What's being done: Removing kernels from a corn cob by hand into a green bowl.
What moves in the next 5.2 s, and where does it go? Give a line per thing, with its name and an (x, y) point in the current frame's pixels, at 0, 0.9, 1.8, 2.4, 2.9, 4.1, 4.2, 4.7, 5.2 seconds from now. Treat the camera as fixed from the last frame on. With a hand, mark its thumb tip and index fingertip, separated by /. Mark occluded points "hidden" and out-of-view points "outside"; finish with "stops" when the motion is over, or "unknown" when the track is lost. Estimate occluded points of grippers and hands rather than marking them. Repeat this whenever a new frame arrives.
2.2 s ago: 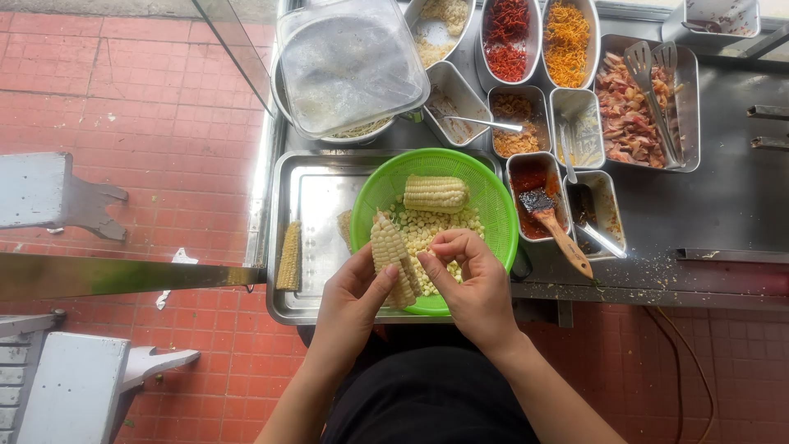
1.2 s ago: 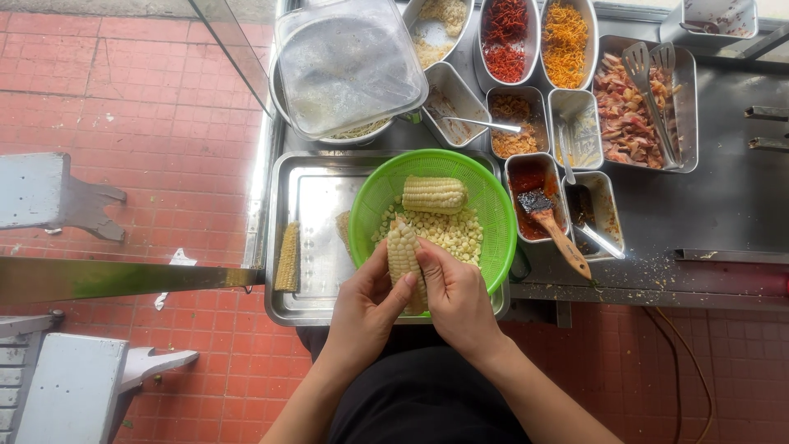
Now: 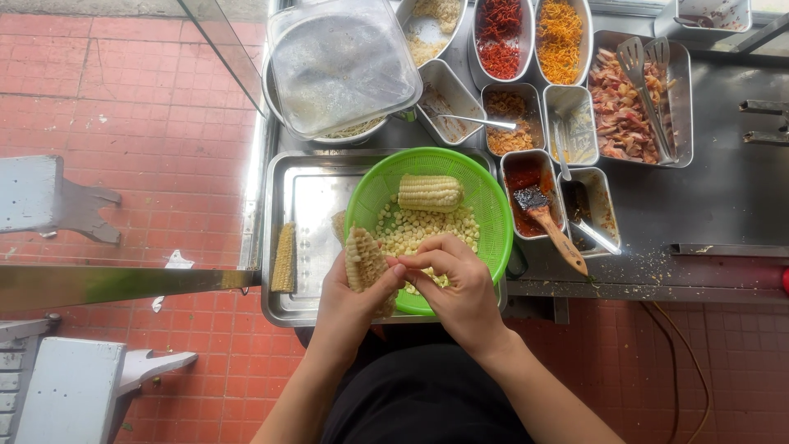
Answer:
partly shelled corn cob: (367, 269) (399, 268) (395, 264) (394, 268) (395, 267) (374, 262) (374, 255) stops
left hand: (397, 270)/(389, 252) (417, 287)/(386, 232) (415, 282)/(378, 226) (415, 286)/(381, 230) (415, 288)/(380, 227) (363, 256)/(364, 227) (368, 255)/(360, 226) (374, 262)/(354, 217) (375, 254)/(364, 224)
right hand: (404, 272)/(404, 256) (407, 258)/(393, 245) (416, 255)/(409, 239) (423, 250)/(417, 225) (418, 251)/(405, 232) (411, 264)/(394, 249) (387, 285)/(389, 248) (386, 279)/(387, 244) (398, 265)/(393, 246)

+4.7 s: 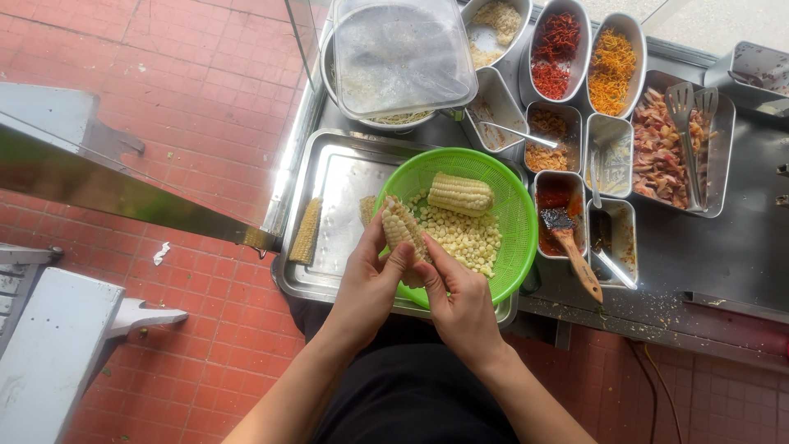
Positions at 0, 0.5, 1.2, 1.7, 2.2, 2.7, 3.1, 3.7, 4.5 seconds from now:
partly shelled corn cob: (404, 241) (407, 243) (394, 255) (396, 258) (405, 260) (397, 254) (405, 255) stops
left hand: (408, 248)/(394, 202) (409, 242)/(400, 211) (423, 252)/(414, 238) (422, 254)/(417, 243) (429, 255)/(426, 240) (426, 255)/(413, 242) (431, 254)/(422, 238) (433, 259)/(422, 235) (437, 252)/(429, 238)
right hand: (419, 266)/(424, 233) (430, 256)/(426, 237) (433, 262)/(438, 246) (434, 266)/(435, 249) (441, 268)/(439, 258) (448, 264)/(452, 247) (443, 263)/(441, 244) (446, 261)/(443, 249) (450, 265)/(444, 240)

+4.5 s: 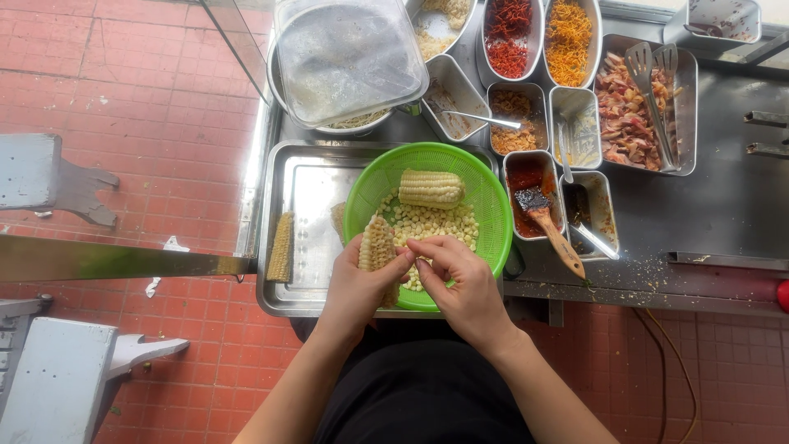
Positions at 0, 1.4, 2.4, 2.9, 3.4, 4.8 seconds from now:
partly shelled corn cob: (378, 257) (345, 272) (337, 273) (331, 283) (348, 265) (381, 256)
left hand: (407, 254)/(399, 240) (327, 264)/(346, 256) (322, 260)/(338, 255) (313, 271)/(332, 265) (336, 259)/(338, 240) (378, 264)/(363, 224)
right hand: (419, 266)/(409, 242) (407, 236)/(402, 222) (375, 232)/(374, 222) (379, 236)/(386, 231) (406, 257)/(406, 244) (412, 265)/(409, 237)

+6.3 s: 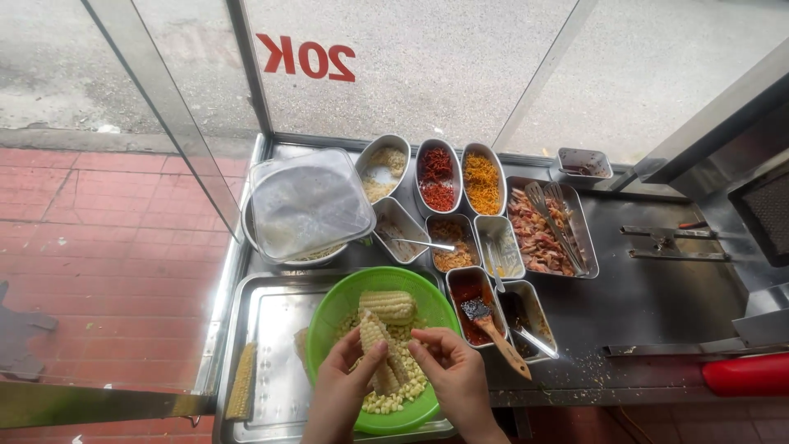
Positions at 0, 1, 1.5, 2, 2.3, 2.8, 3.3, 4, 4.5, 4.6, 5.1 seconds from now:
partly shelled corn cob: (381, 352) (356, 350) (358, 362) (365, 365) (362, 371) (358, 377) (339, 394) (345, 386) (367, 375) (370, 375) (374, 378)
left hand: (380, 345)/(371, 328) (353, 344)/(345, 327) (354, 364)/(345, 331) (363, 368)/(351, 333) (364, 377)/(353, 338) (357, 376)/(349, 344) (360, 379)/(355, 369) (368, 375)/(357, 356) (385, 394)/(350, 340) (386, 395)/(350, 338) (392, 400)/(346, 339)
right hand: (414, 348)/(412, 335) (400, 333)/(395, 324) (365, 369)/(358, 342) (383, 359)/(369, 345) (372, 385)/(362, 362) (377, 384)/(369, 359) (372, 384)/(371, 359) (378, 383)/(384, 376) (383, 373)/(375, 354) (376, 375)/(376, 352) (385, 369)/(379, 351)

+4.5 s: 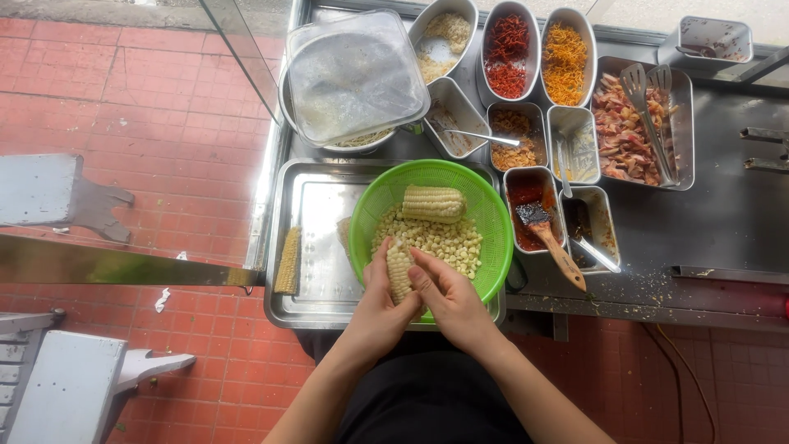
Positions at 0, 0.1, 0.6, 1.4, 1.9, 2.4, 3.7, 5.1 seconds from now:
partly shelled corn cob: (401, 274) (404, 274) (408, 278) (405, 278) (400, 271) (382, 281) (393, 277) (408, 283)
left hand: (418, 293)/(384, 238) (419, 294)/(384, 236) (425, 300)/(379, 237) (427, 296)/(380, 232) (419, 287)/(386, 229) (401, 269)/(392, 249) (410, 286)/(387, 240) (412, 300)/(393, 236)
right hand: (417, 273)/(410, 254) (410, 275)/(411, 252) (419, 270)/(414, 252) (419, 267)/(409, 252) (423, 270)/(419, 261) (416, 277)/(413, 264) (438, 269)/(435, 251) (417, 275)/(408, 272)

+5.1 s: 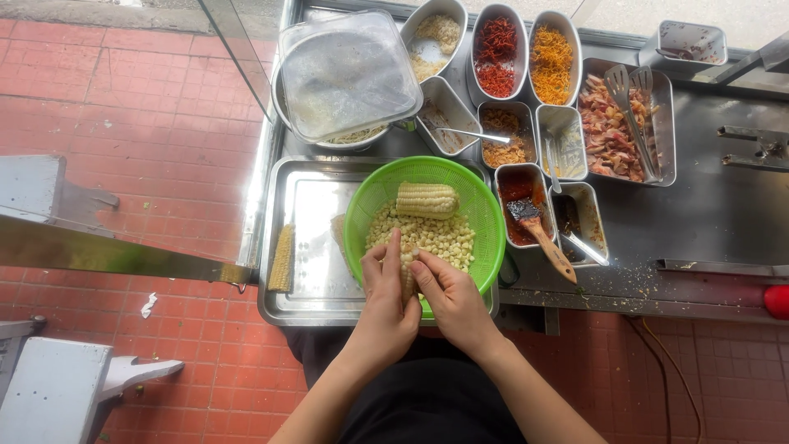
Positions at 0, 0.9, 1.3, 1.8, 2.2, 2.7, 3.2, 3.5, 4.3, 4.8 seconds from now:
partly shelled corn cob: (407, 276) (412, 273) (401, 275) (396, 262) (389, 254) (396, 259) (376, 272) (385, 279) stops
left hand: (410, 293)/(392, 230) (416, 296)/(398, 230) (411, 279)/(394, 234) (393, 259)/(389, 228) (394, 260)/(385, 227) (401, 267)/(395, 231) (396, 261)/(393, 254) (406, 268)/(406, 256) (407, 266)/(401, 258) (410, 272)/(402, 254)
right hand: (415, 268)/(407, 266) (425, 267)/(412, 258) (439, 262)/(434, 243) (439, 256)/(428, 243) (409, 279)/(409, 250) (421, 265)/(415, 256) (416, 272)/(411, 257) (413, 281)/(418, 268) (416, 276)/(417, 256) (418, 278)/(410, 259)

